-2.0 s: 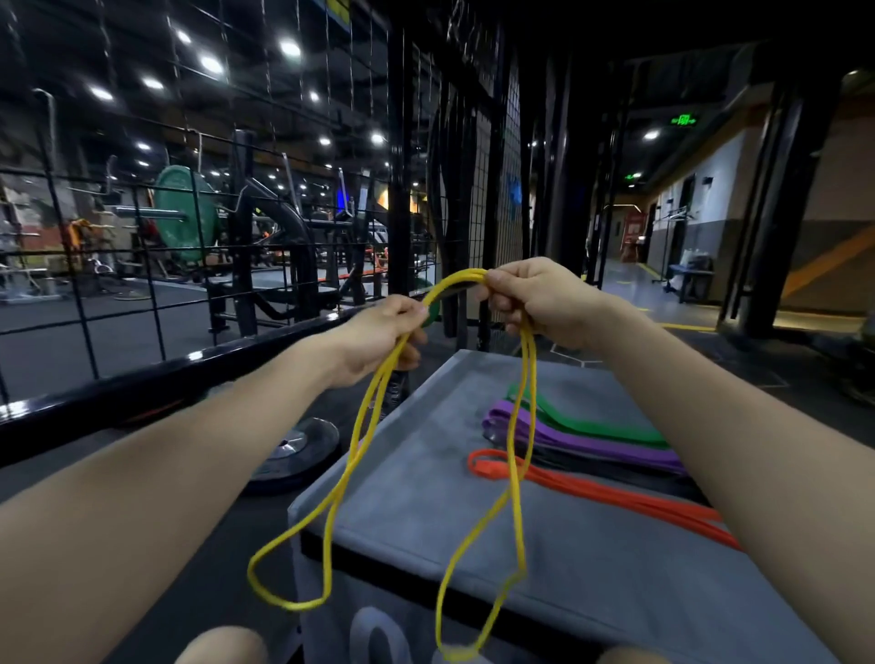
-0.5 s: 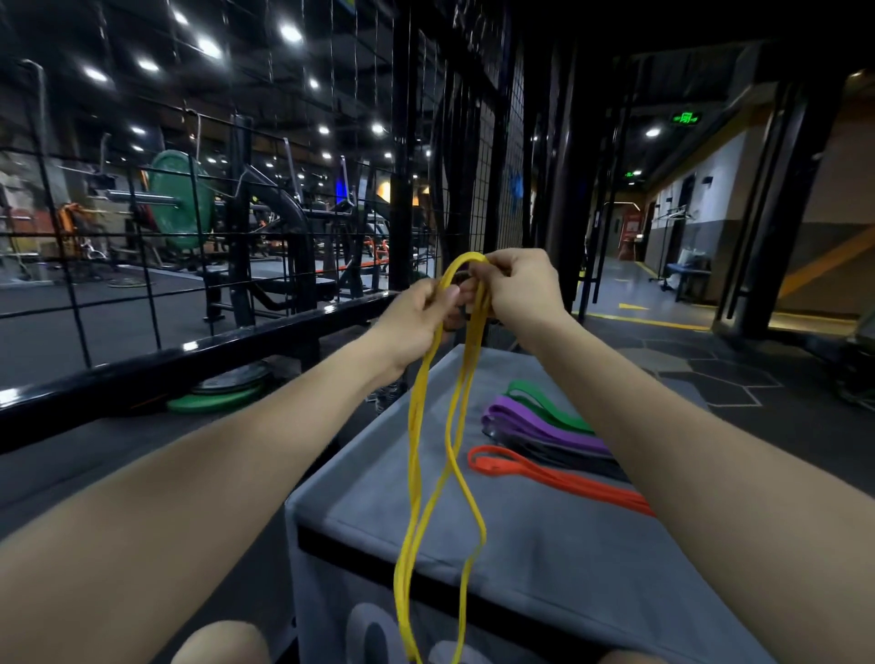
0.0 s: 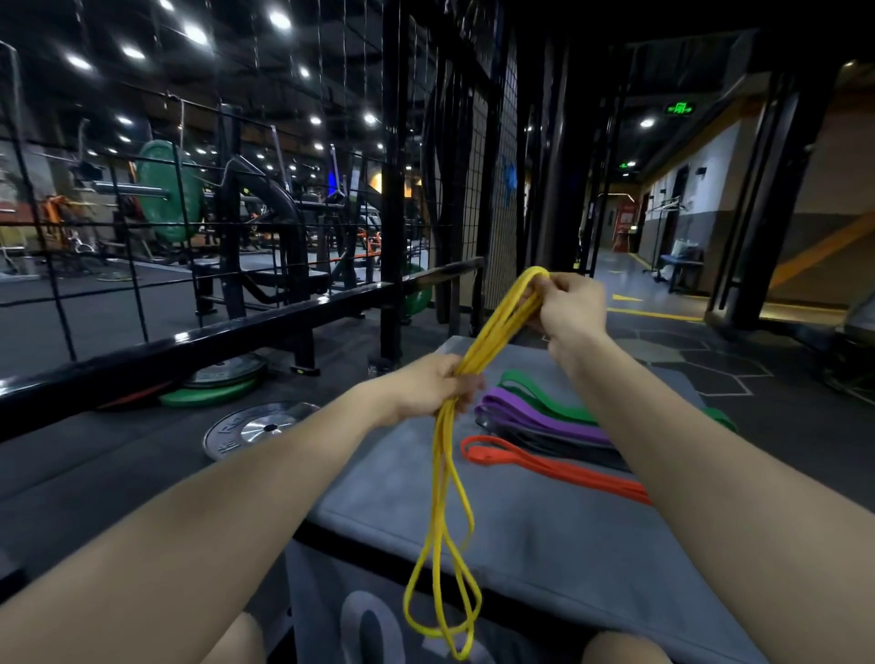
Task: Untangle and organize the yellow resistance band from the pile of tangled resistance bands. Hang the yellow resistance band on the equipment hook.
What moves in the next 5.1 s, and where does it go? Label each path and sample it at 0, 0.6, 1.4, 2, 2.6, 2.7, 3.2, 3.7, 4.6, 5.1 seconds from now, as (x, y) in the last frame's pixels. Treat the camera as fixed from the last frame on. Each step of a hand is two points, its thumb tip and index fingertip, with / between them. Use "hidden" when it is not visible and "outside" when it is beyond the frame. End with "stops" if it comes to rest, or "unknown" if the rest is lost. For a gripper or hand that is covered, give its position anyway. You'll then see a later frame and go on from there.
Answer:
yellow resistance band: (485, 345) (469, 405) (413, 453) (407, 347) (48, 208) outside outside outside outside outside
left hand: (483, 377)/(484, 385) (426, 414)/(430, 428) (464, 412)/(457, 427) (377, 368)/(386, 361) outside outside outside outside outside outside
right hand: (541, 277)/(525, 286) (616, 369)/(601, 370) (467, 425)/(462, 421) (451, 351)/(444, 361) (102, 206)/(91, 238) (33, 173)/(27, 205) outside outside outside outside

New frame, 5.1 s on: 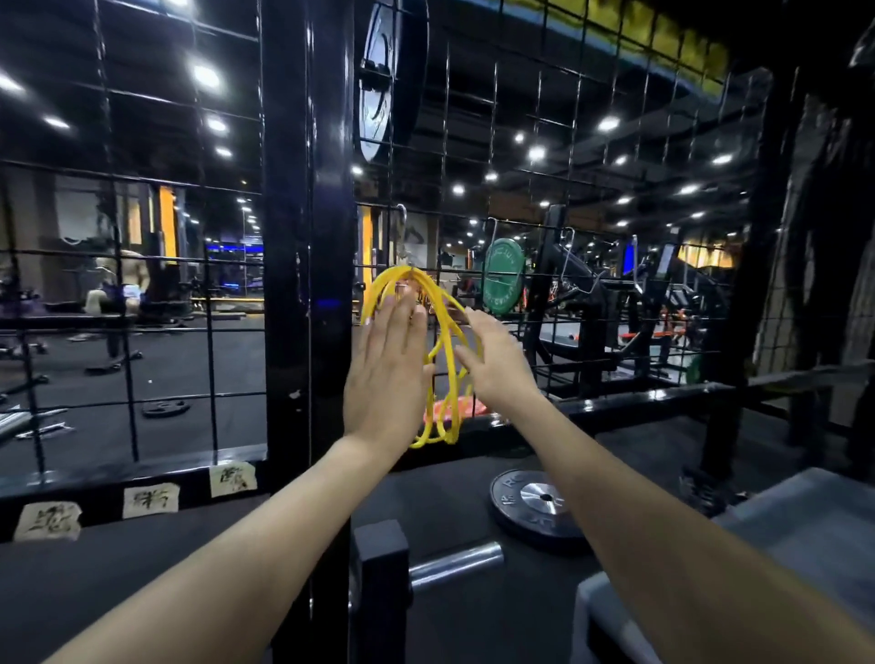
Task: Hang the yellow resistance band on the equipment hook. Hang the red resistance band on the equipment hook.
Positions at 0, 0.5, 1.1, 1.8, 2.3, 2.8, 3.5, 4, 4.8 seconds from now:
red resistance band: outside outside outside outside outside outside (725, 375) (603, 244) (547, 265)
left hand: (431, 353)/(416, 295) (647, 447)/(645, 416) outside outside outside outside (638, 380)/(628, 374) (534, 259)/(523, 257) (499, 298)/(490, 294)
right hand: (455, 342)/(466, 303) (704, 456)/(704, 430) outside outside outside outside (717, 410)/(717, 391) (596, 279)/(593, 260) (536, 305)/(531, 293)

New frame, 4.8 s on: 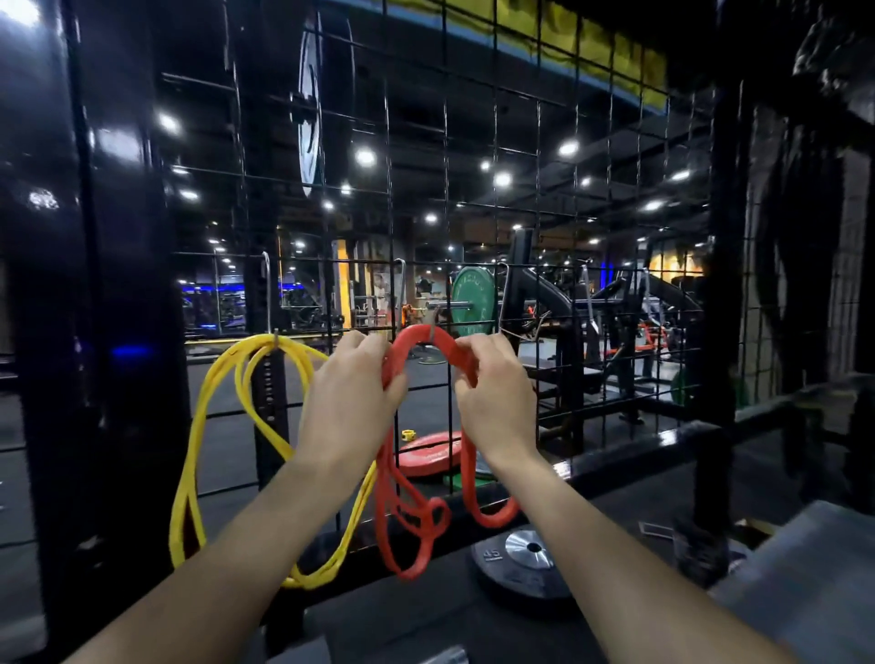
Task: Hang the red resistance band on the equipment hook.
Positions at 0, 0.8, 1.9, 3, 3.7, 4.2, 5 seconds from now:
left hand: (404, 362)/(394, 357) (389, 399)/(384, 330) outside outside outside outside outside
right hand: (459, 365)/(453, 349) (449, 392)/(454, 351) outside outside outside outside outside

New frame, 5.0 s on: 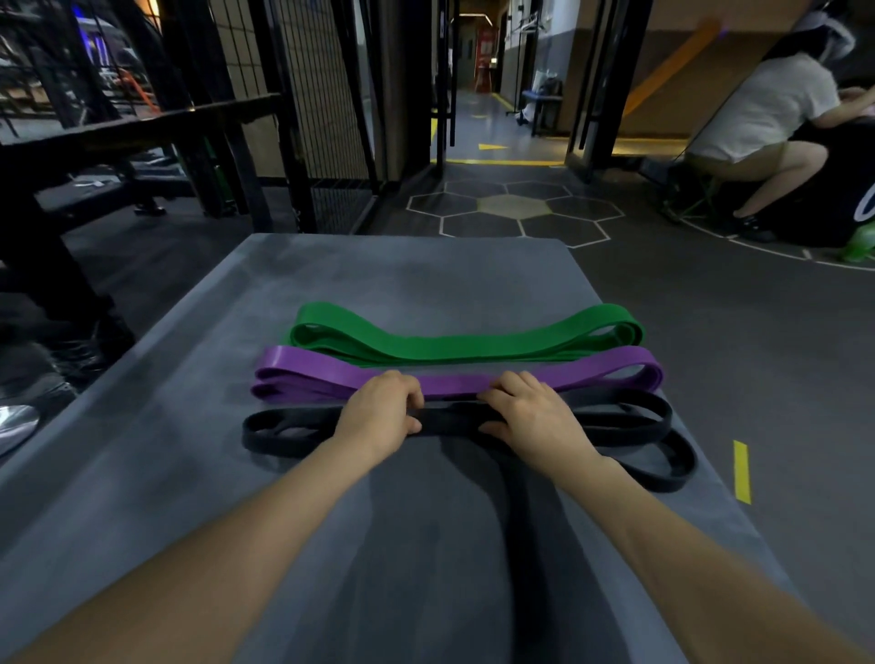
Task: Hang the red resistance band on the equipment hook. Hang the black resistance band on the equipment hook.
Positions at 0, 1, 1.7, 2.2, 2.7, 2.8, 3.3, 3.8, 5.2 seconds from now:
black resistance band: (451, 419) (457, 425) (264, 330) hidden hidden hidden hidden hidden hidden
left hand: (419, 421)/(419, 401) (431, 425)/(438, 399) (252, 357)/(279, 359) unknown
right hand: (483, 434)/(482, 400) (506, 467)/(493, 426) (385, 337)/(361, 355) unknown

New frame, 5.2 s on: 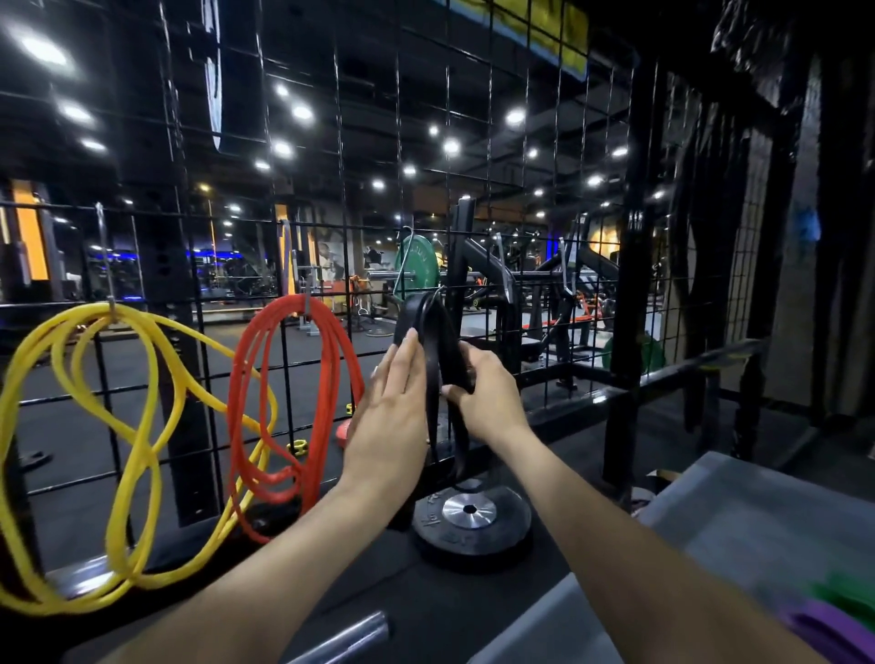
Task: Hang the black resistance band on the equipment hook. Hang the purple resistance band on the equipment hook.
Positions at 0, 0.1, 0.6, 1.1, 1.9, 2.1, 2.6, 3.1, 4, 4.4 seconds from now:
purple resistance band: (834, 630) (834, 630) (834, 630) (834, 630) (834, 630) (834, 630) outside outside outside outside
left hand: (400, 406)/(414, 327) (391, 406)/(410, 323) (388, 401)/(402, 306) (397, 385)/(396, 311) (774, 654)/(766, 601) outside/(844, 651) (843, 629)/(759, 614) (842, 643)/(828, 622) (843, 620)/(819, 610) outside
right hand: (445, 384)/(455, 337) (449, 386)/(454, 340) (433, 292)/(435, 282) (437, 295)/(430, 275) (869, 662)/(866, 633) outside outside outside (831, 633)/(839, 617) outside

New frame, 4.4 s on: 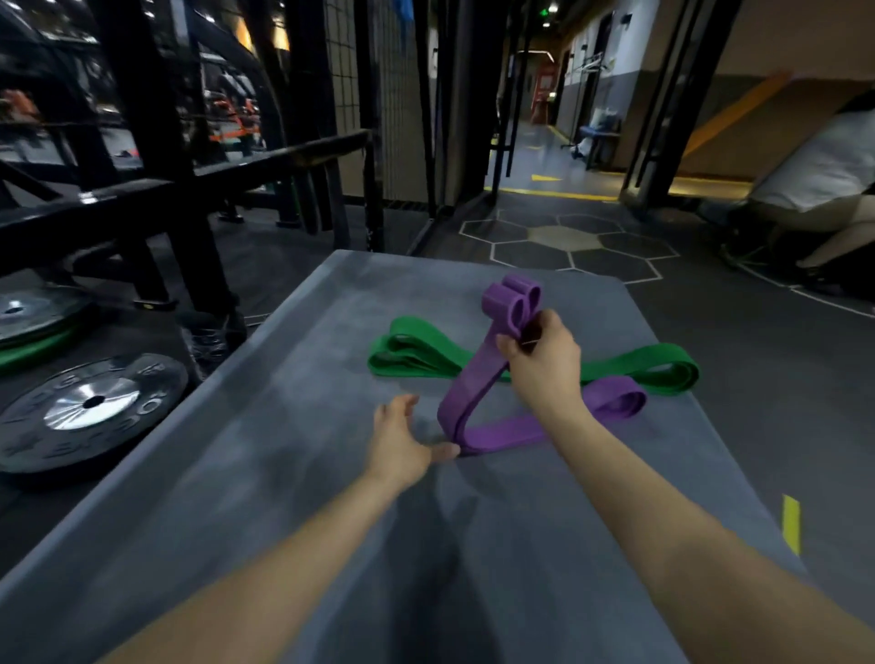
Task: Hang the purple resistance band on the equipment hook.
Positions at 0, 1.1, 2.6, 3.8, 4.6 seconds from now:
purple resistance band: (465, 411) (532, 408) (371, 209) hidden hidden
left hand: (461, 450)/(419, 399) (513, 433)/(501, 414) (383, 277)/(356, 215) outside outside
right hand: (504, 334)/(518, 330) (546, 402)/(541, 390) (428, 239)/(424, 215) outside outside

